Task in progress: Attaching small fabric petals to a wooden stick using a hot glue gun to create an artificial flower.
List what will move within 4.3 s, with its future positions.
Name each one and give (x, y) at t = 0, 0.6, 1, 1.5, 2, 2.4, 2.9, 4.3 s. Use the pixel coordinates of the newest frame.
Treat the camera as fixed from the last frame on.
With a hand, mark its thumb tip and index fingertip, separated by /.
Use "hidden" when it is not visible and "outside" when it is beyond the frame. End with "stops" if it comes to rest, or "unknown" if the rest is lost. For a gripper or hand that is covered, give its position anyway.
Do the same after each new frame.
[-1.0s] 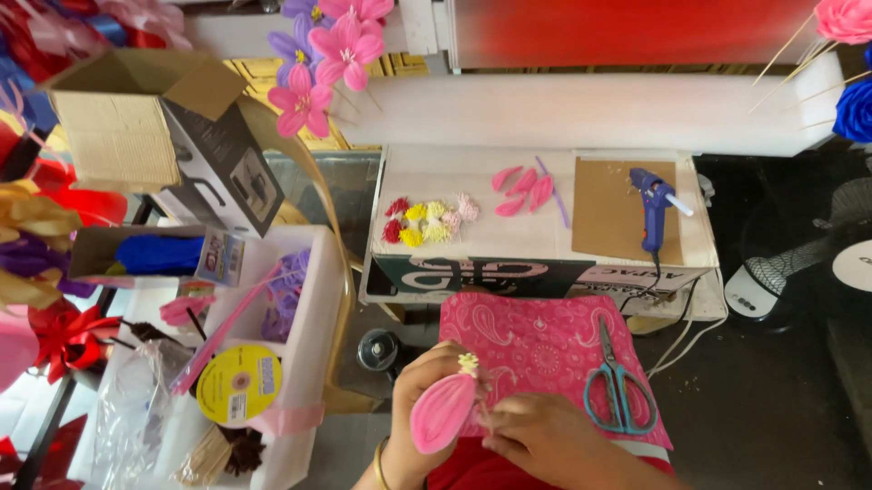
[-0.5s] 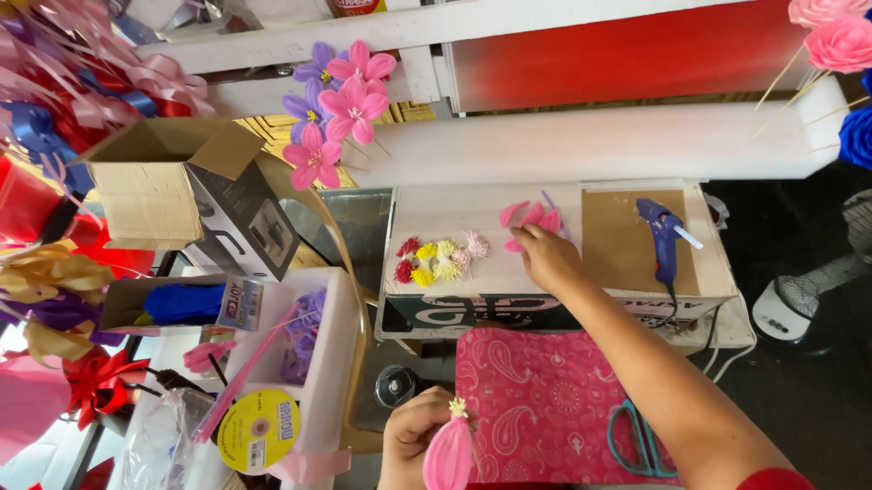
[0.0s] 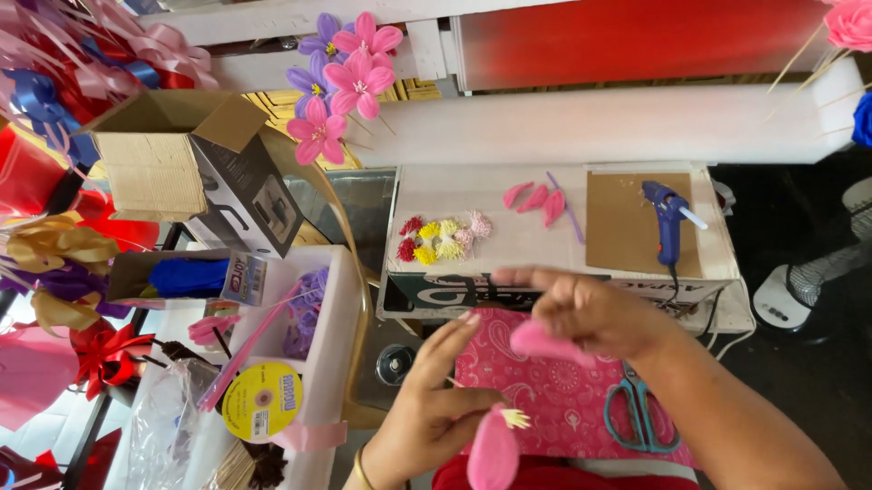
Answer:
wooden stick flower with pink petal and pale yellow stamens: (496, 444) outside outside outside outside (500, 487) (502, 476) (484, 458)
pink fabric petal: (548, 343) hidden hidden hidden hidden hidden hidden outside
left hand: (495, 409)/(506, 398) (535, 466)/(538, 456) outside outside outside outside outside (525, 465)/(530, 436)
right hand: (544, 325)/(493, 280) (589, 466)/(583, 429) (595, 469)/(584, 448) (596, 458)/(602, 447) (589, 450)/(600, 438) (586, 462)/(587, 437) (596, 461)/(591, 445) (648, 269)/(673, 259)

